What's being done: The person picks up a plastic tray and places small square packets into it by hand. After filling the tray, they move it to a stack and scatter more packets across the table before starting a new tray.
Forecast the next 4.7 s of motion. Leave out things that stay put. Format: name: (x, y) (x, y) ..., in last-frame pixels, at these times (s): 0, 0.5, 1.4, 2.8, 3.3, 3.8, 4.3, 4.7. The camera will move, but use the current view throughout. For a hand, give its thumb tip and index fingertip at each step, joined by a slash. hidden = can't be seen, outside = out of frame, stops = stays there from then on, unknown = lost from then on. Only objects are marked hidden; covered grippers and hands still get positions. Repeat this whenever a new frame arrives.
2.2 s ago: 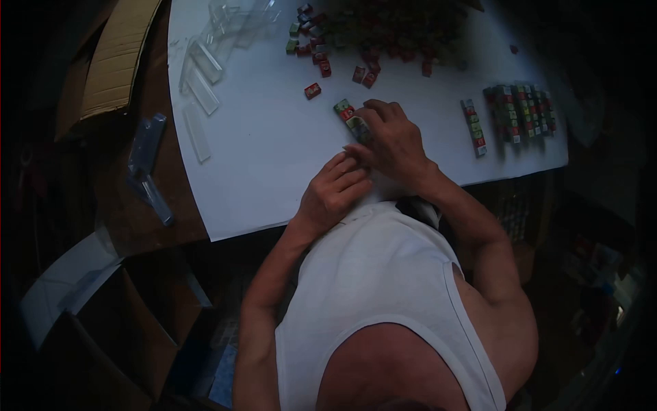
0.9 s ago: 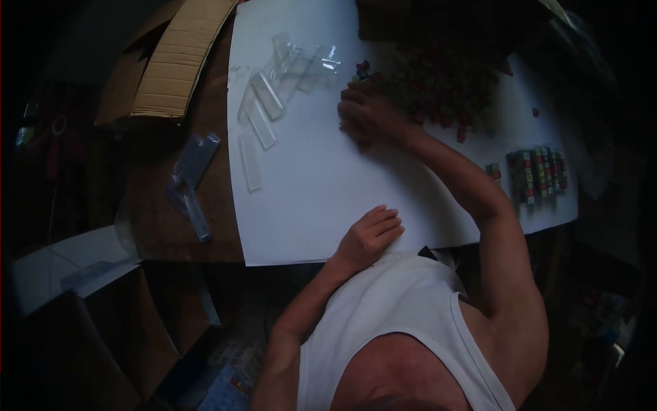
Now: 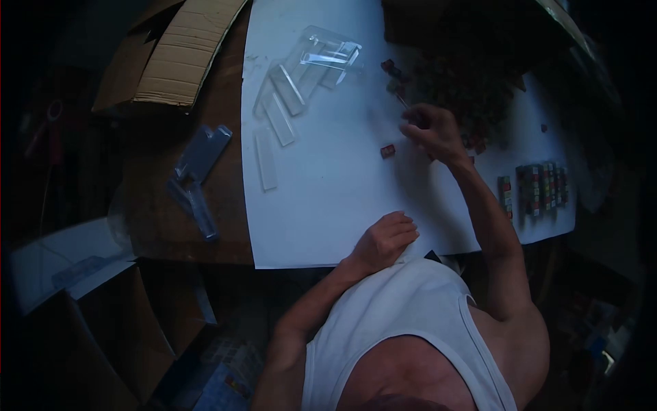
clear plastic tray: (403, 106) (417, 188) (413, 189) (416, 193) (414, 195) stops
grey square packet: hidden hidden (449, 166) (436, 174) stops
red square packet: hidden hidden hidden (440, 161) (426, 170) (410, 178) stops
red square packet: hidden hidden hidden (428, 158) (428, 158) (426, 166) (412, 210) (414, 212)
left hand: (409, 241)/(415, 234) (408, 228)/(414, 221) stops
right hand: (400, 132)/(404, 120) (437, 206)/(440, 188) (427, 163)/(425, 154) (437, 172)/(439, 165) (422, 183)/(422, 176) (426, 174)/(427, 167) (427, 183)/(426, 176) (445, 151)/(441, 140)

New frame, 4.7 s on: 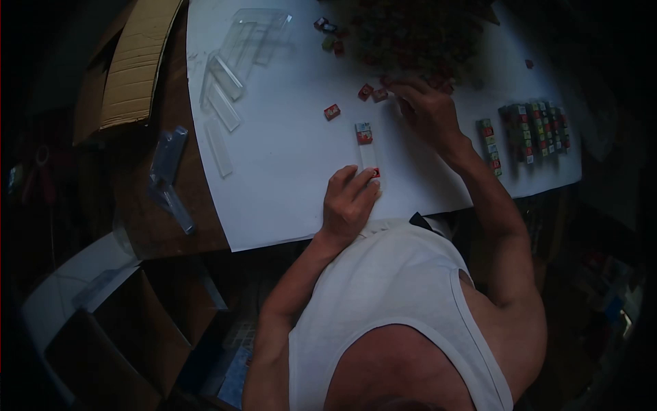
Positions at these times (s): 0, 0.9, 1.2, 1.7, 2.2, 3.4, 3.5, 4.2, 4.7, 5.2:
clear plastic tray: (368, 153) (366, 153) (368, 153) (367, 152) (366, 152) (368, 152) (367, 152) (368, 151) (372, 144) (460, 135)
grey square packet: (362, 127) (362, 127) (362, 127) (362, 127) (362, 127) (362, 127) (362, 127) (362, 127) (358, 128) (455, 119)
red square packet: (364, 138) (364, 138) (364, 138) (364, 138) (364, 138) (364, 138) (364, 138) (364, 138) (366, 135) (457, 126)
green square packet: hidden (369, 144) (367, 146) (367, 146) (367, 146) (367, 146) (367, 146) (367, 146) (370, 142) (460, 134)
left hand: (373, 192)/(374, 184) (374, 192)/(375, 184) (373, 192)/(374, 184) (374, 192)/(374, 181) (373, 194)/(374, 186) (374, 193)/(374, 185) (374, 192)/(374, 185) (371, 191)/(373, 186) (379, 202)/(384, 197) (380, 201)/(385, 197)
right hand: (401, 100)/(393, 88) (375, 148)/(375, 142) (373, 115)/(377, 107) (388, 75)/(383, 61) (377, 164)/(372, 158) (406, 95)/(409, 88) (408, 88)/(411, 80) (376, 159)/(374, 154) (373, 157)/(379, 138) (458, 153)/(464, 140)

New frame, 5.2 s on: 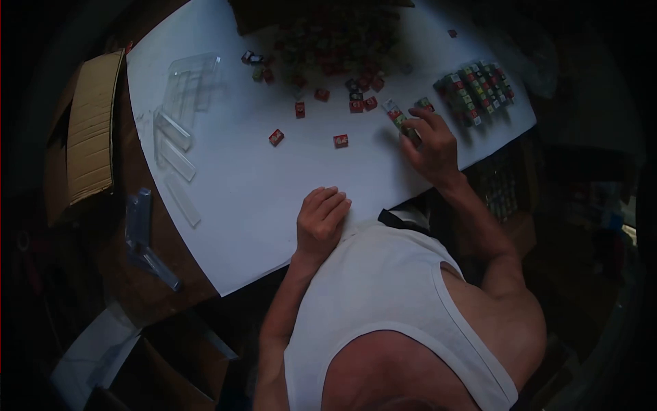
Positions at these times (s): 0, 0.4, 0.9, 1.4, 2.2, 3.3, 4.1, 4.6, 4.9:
clear plastic tray: (401, 121) (429, 113) (434, 120) stops
grey square packet: (390, 107) (424, 98) (424, 98) (424, 98) hidden hidden hidden hidden hidden
red square packet: (395, 114) (410, 110) (428, 105) (428, 105) hidden hidden hidden hidden hidden
black square packet: hidden hidden hidden hidden hidden (354, 119) (342, 140) (325, 144) (321, 141)
left hand: (344, 208)/(347, 202) (340, 207)/(343, 200) (324, 127)/(310, 96) (311, 59)/(298, 44) (297, 77)/(296, 61) (345, 204)/(341, 188) (349, 202)/(347, 193) stops
right hand: (404, 139)/(406, 124) (421, 124)/(426, 108) (350, 98)/(347, 73) (358, 73)/(356, 53) (294, 62)/(283, 46) (346, 172)/(345, 163) (350, 148)/(348, 138) (333, 147)/(329, 143) (350, 106)/(345, 96)

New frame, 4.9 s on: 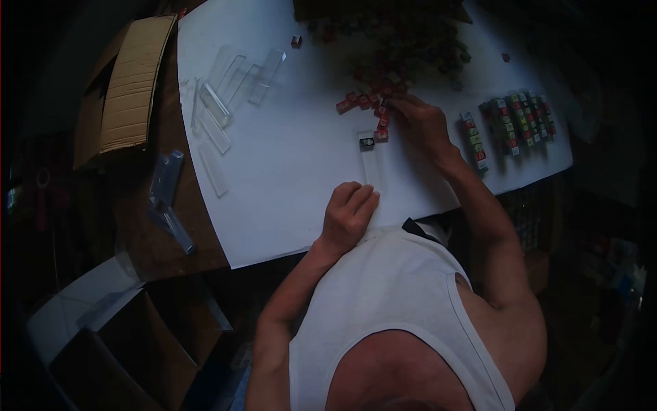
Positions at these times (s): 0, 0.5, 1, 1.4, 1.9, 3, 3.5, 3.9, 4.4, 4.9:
red square packet: (381, 136) (381, 136) (379, 136) (385, 137) (361, 148) stops
black square packet: (385, 103) (368, 164) (374, 174) (376, 188) (376, 189) hidden (374, 189) (374, 189) (374, 188) hidden
red square packet: hidden (381, 121) (381, 121) (381, 121) (378, 110) (368, 180) stops
green square packet: hidden hidden hidden hidden hidden hidden hidden hidden (389, 95) (365, 172)
right hand: (394, 111)/(391, 100) (381, 168)/(375, 162) (384, 146)/(381, 139) (389, 148)/(388, 142) (383, 123)/(380, 117) (368, 138)/(365, 131) (371, 108)/(368, 99) (368, 157)/(370, 151) (393, 104)/(393, 94) (374, 176)/(373, 172)

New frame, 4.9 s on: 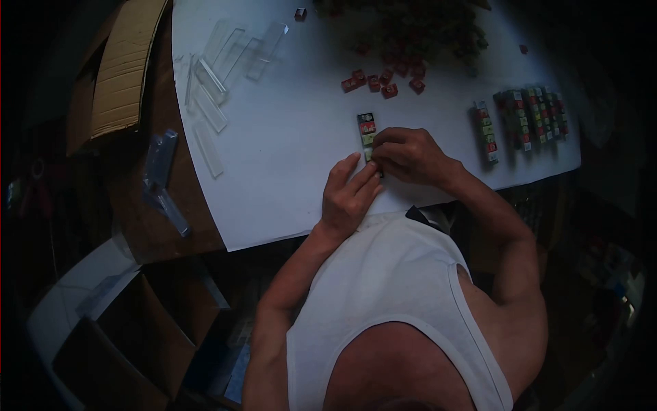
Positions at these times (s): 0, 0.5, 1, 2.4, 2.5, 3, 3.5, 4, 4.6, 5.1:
clear plastic tray: (369, 145) (370, 145) (369, 145) (370, 145) (370, 145) (370, 146) (373, 147) (403, 144) (461, 144) (496, 134)
red square packet: (368, 128) (368, 128) (368, 128) (368, 128) (368, 128) (368, 128) (368, 128) (399, 129) (457, 132) (490, 117)
black square packet: (365, 118) (365, 118) (365, 118) (365, 118) (365, 118) (365, 118) (365, 118) (401, 120) (455, 123) (486, 108)
red square packet: (376, 165) (376, 166) (374, 165) (375, 166) (376, 166) (376, 167) (381, 170) hidden hidden (502, 152)
green square packet: (369, 140) (369, 140) (369, 140) (369, 140) (369, 140) (369, 140) (369, 140) (398, 139) (459, 143) (493, 126)
left hand: (377, 186)/(376, 173) (377, 186)/(376, 176) (378, 187)/(376, 176) (379, 188)/(376, 171) (378, 188)/(375, 171) (378, 187)/(376, 170) (376, 186)/(375, 172) (394, 184)/(399, 170) (407, 196)/(421, 191) (407, 195)/(422, 190)
right hand: (380, 160)/(379, 156) (402, 68)/(397, 60) (392, 55)/(381, 46) (413, 91)/(411, 84) (427, 75)/(426, 68) (421, 75)/(423, 67) (592, 90)/(598, 85) (405, 151)/(418, 129) (460, 155)/(465, 150) (464, 149)/(465, 138)

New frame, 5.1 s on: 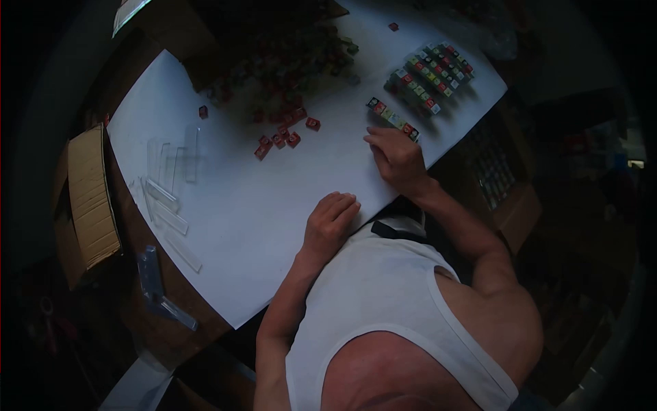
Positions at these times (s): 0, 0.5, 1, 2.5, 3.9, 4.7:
clear plastic tray: (393, 119) (408, 105) (410, 93) (431, 76) stops
clear plastic tray: hidden hidden hidden hidden (290, 119) (304, 182)
left hand: (350, 215)/(358, 204) (346, 214)/(356, 204) (347, 214)/(357, 204) (345, 215)/(349, 206) (315, 219)/(314, 212) (332, 212)/(330, 202)
right hand: (374, 150)/(369, 140) (380, 124)/(377, 104) (385, 111)/(380, 95) (332, 66)/(327, 54) (308, 140)/(299, 127) (324, 100)/(315, 93)

